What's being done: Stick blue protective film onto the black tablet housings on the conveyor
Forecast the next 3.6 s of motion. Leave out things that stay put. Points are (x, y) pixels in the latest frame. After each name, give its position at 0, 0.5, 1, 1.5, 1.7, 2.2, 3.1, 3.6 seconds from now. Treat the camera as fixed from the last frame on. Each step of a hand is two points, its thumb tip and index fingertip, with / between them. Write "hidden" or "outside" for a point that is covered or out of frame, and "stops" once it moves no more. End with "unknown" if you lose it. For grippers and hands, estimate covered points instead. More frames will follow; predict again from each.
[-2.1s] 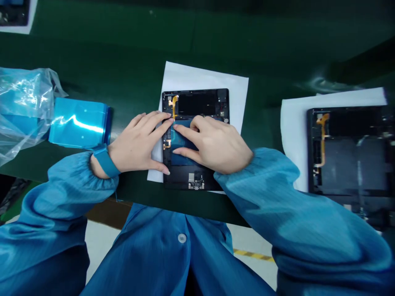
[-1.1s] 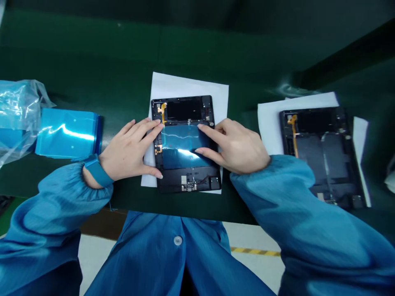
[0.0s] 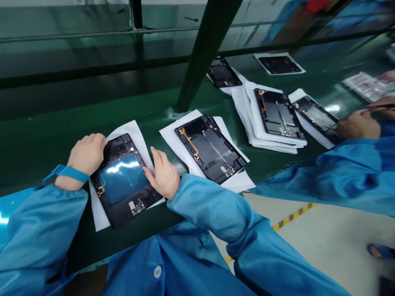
black tablet housing with white sheet: (122, 179) (86, 124) (89, 97) (63, 93) stops
black tablet housing with white sheet: (210, 150) (210, 150) (210, 150) (210, 150) (210, 150) (210, 150) (205, 151) (158, 173)
left hand: (104, 143)/(102, 143) (69, 146)/(43, 127) (106, 161)/(101, 153) (121, 164)/(120, 159) (127, 165)/(127, 160) (126, 165)/(127, 162) (186, 143)/(183, 149) (126, 159)/(124, 159)
right hand: (145, 167)/(148, 151) (121, 125)/(122, 131) (115, 99)/(121, 100) (163, 135)/(159, 134) (152, 116)/(149, 114) (138, 148)/(138, 145) (218, 134)/(217, 134) (175, 153)/(178, 156)

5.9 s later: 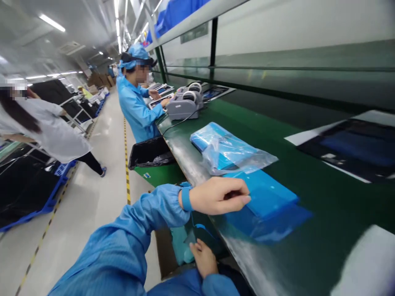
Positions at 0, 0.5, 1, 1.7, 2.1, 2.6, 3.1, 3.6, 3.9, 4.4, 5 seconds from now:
blue protective film: (268, 215) outside outside outside outside outside outside outside outside outside outside

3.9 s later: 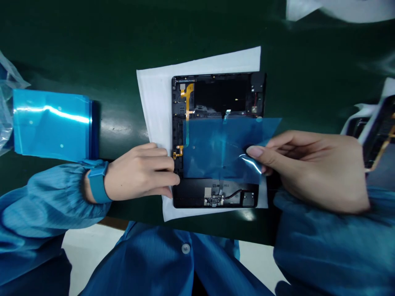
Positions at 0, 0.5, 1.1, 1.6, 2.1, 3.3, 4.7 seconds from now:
black tablet housing with white sheet: (217, 141) (217, 142) (217, 143) (215, 144) (218, 150) (219, 154) (212, 147)
blue protective film: (225, 148) (223, 147) (227, 154) (231, 157) (218, 158) (225, 155) (227, 159)
left hand: (177, 195)/(174, 181) (177, 196)/(174, 182) (188, 152)/(195, 144) (207, 143)/(237, 134) (183, 182)/(190, 109) (178, 176)/(184, 103) (202, 73)/(201, 56)
right hand: (241, 150)/(258, 154) (238, 151)/(256, 155) (259, 137)/(262, 132) (266, 138)/(257, 135) (189, 167)/(190, 128) (243, 159)/(246, 129) (238, 192)/(235, 156)

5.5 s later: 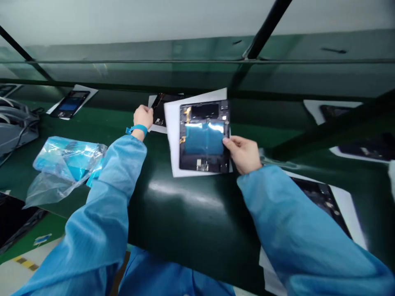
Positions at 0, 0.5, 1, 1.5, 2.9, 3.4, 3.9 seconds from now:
black tablet housing with white sheet: (204, 136) (219, 118) stops
black tablet housing with white sheet: (162, 109) (161, 113) (160, 116) (186, 187) (190, 189) stops
blue protective film: (204, 137) (219, 118) stops
blue protective film: hidden hidden hidden hidden (112, 173) (108, 196) (165, 224)
right hand: (223, 138)/(223, 145) (191, 123)/(194, 118) unknown

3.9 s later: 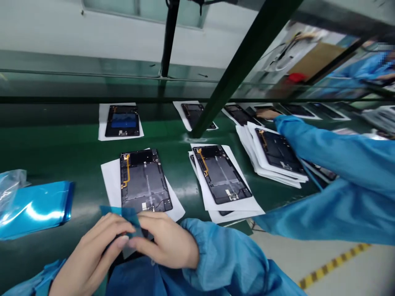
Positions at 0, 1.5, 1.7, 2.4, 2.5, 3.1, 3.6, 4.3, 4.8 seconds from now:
black tablet housing with white sheet: (144, 183) (152, 183) (153, 183) (154, 183) (154, 183) (153, 186) (153, 186) (155, 187) (151, 185)
blue protective film: (122, 220) (156, 184) (157, 186) (156, 186) (156, 186) (155, 186) (153, 186) (150, 186) (152, 184)
left hand: (123, 243)/(141, 227) (131, 211)/(131, 205) (132, 212)/(131, 206) (132, 212)/(132, 206) (132, 212)/(131, 206) (131, 211)/(131, 206) (131, 212)/(131, 206) (138, 192)/(140, 189) (145, 189)/(161, 181)
right hand: (128, 233)/(129, 234) (160, 179)/(167, 180) (162, 181)/(167, 181) (162, 182)/(167, 181) (162, 182)/(167, 181) (160, 180)/(166, 182) (158, 180)/(165, 182) (159, 184)/(162, 178) (174, 175)/(174, 171)

